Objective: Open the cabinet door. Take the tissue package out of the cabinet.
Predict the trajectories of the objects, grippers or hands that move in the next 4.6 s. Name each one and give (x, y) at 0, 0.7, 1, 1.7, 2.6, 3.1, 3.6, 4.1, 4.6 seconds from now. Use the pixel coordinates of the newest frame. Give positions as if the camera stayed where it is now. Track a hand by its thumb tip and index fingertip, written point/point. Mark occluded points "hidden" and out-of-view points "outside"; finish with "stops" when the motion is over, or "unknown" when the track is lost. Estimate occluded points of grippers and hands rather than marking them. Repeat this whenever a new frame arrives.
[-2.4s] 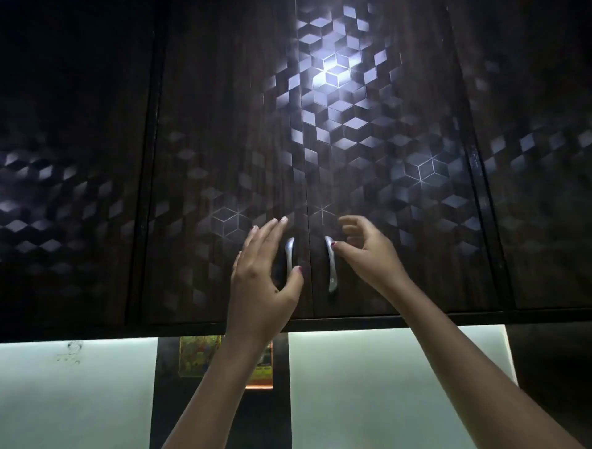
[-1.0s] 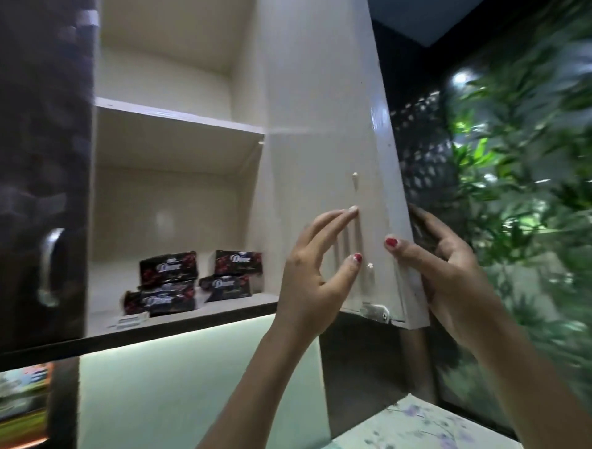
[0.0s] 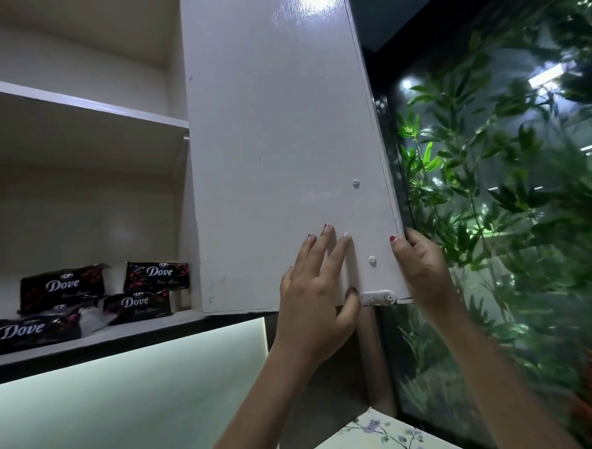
dark patterned cabinet door with white inside: (287, 148) (275, 169) stops
Dove plastic tissue package: (63, 288) (63, 288) (63, 288) (63, 288) (63, 288) (63, 288) (63, 288) (63, 288) outside
left hand: (357, 285)/(349, 231) (226, 279)/(225, 219) outside outside unknown
right hand: (389, 237)/(372, 236) (256, 260)/(258, 233) (63, 308)/(72, 277) outside outside outside outside (41, 312)/(74, 320) outside/(12, 319)

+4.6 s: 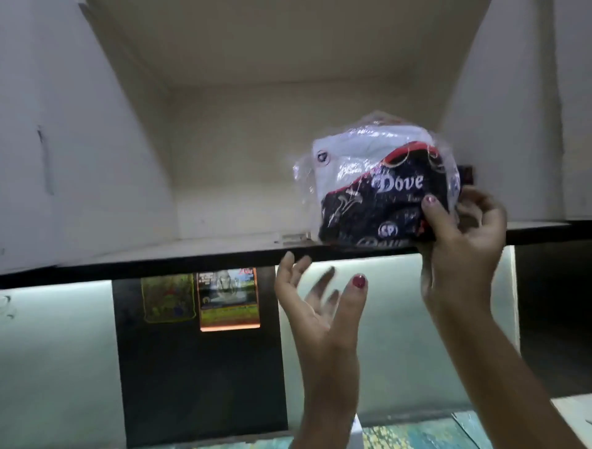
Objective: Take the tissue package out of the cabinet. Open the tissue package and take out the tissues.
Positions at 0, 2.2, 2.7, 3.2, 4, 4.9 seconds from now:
Dove plastic tissue package: (381, 187) hidden hidden outside outside outside
stack of white tissues: (377, 185) hidden hidden outside outside outside

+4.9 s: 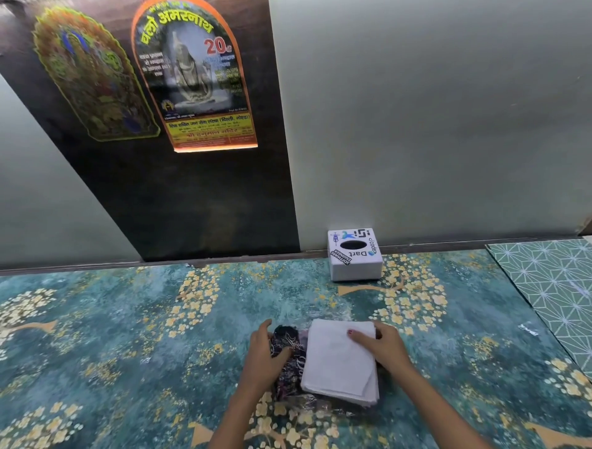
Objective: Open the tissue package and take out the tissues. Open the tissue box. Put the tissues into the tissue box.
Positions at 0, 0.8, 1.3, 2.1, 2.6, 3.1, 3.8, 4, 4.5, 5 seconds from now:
Dove plastic tissue package: (301, 368) (316, 402) stops
stack of white tissues: (340, 361) (349, 376) (349, 376) (349, 376) (349, 376) (349, 376) (349, 358) (346, 341) (426, 367) (425, 376)
white tissue box with oval slot and stickers: (354, 253) (346, 243) (332, 350) (369, 352) (432, 422) (428, 386) (430, 384) (421, 386) (439, 420) (439, 420)
white square tissue box lid: hidden hidden (301, 350) (290, 355) (251, 412) (245, 404) stops
left hand: (291, 347)/(271, 319) (287, 312)/(269, 289) (307, 355)/(335, 337) (254, 363)/(293, 333) (222, 406)/(235, 410) (271, 366)/(267, 343) (344, 344)/(332, 333) (337, 328)/(332, 316) (411, 351)/(399, 347) (385, 353)/(378, 360)
right hand: (348, 332)/(354, 329) (336, 264)/(343, 237) (355, 399)/(335, 331) (407, 391)/(359, 323) (483, 405)/(432, 392) (456, 372)/(466, 365) (447, 373)/(459, 347) (437, 366)/(447, 341) (446, 346)/(433, 352) (437, 372)/(440, 365)

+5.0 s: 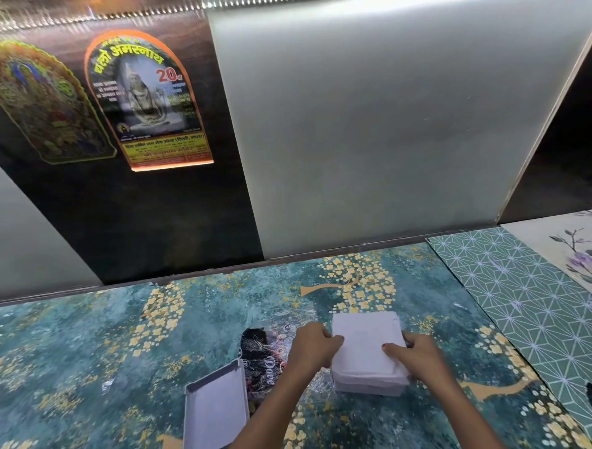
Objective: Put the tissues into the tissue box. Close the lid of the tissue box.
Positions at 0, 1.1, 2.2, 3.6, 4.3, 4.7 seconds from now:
white tissue box with oval slot and stickers: (370, 375) (370, 375) (370, 375) (365, 365) stops
white square tissue box lid: (216, 405) (216, 405) (203, 411) (364, 348) stops
left hand: (339, 337)/(334, 344) (353, 372)/(355, 347) (222, 395)/(220, 409) (353, 343)/(336, 323) (355, 328)/(328, 321) (358, 350)/(329, 319)
right hand: (383, 347)/(387, 342) (370, 373)/(372, 341) (327, 362)/(315, 352) (386, 329)/(393, 334) (390, 326)/(383, 312) (387, 331)/(396, 316)

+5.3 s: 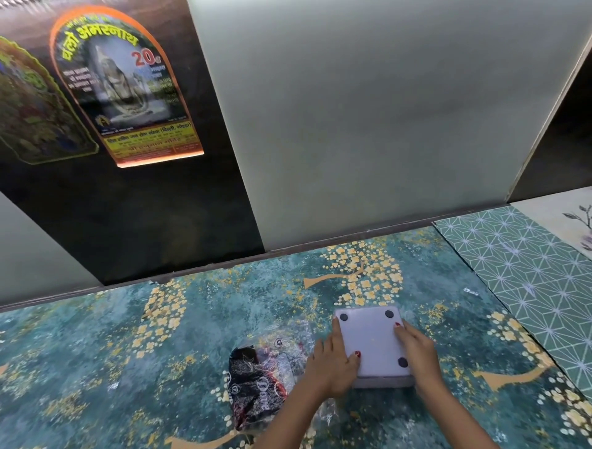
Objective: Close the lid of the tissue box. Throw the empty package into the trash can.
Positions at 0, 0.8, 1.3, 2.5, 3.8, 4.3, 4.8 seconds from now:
Dove plastic tissue package: (271, 380) (271, 380) (271, 380) (271, 380) hidden hidden outside
stack of white tissues: hidden (320, 334) (307, 255) (296, 241) hidden hidden hidden
white tissue box with oval slot and stickers: (375, 357) (322, 339) (312, 266) (304, 250) (304, 250) (304, 250) hidden
left hand: (358, 348)/(331, 316) (275, 307)/(328, 308) (273, 292)/(277, 296) (272, 381)/(238, 329) outside unknown
right hand: (395, 327)/(390, 322) (337, 327)/(342, 306) (322, 254)/(329, 254) (277, 353)/(283, 308) outside unknown

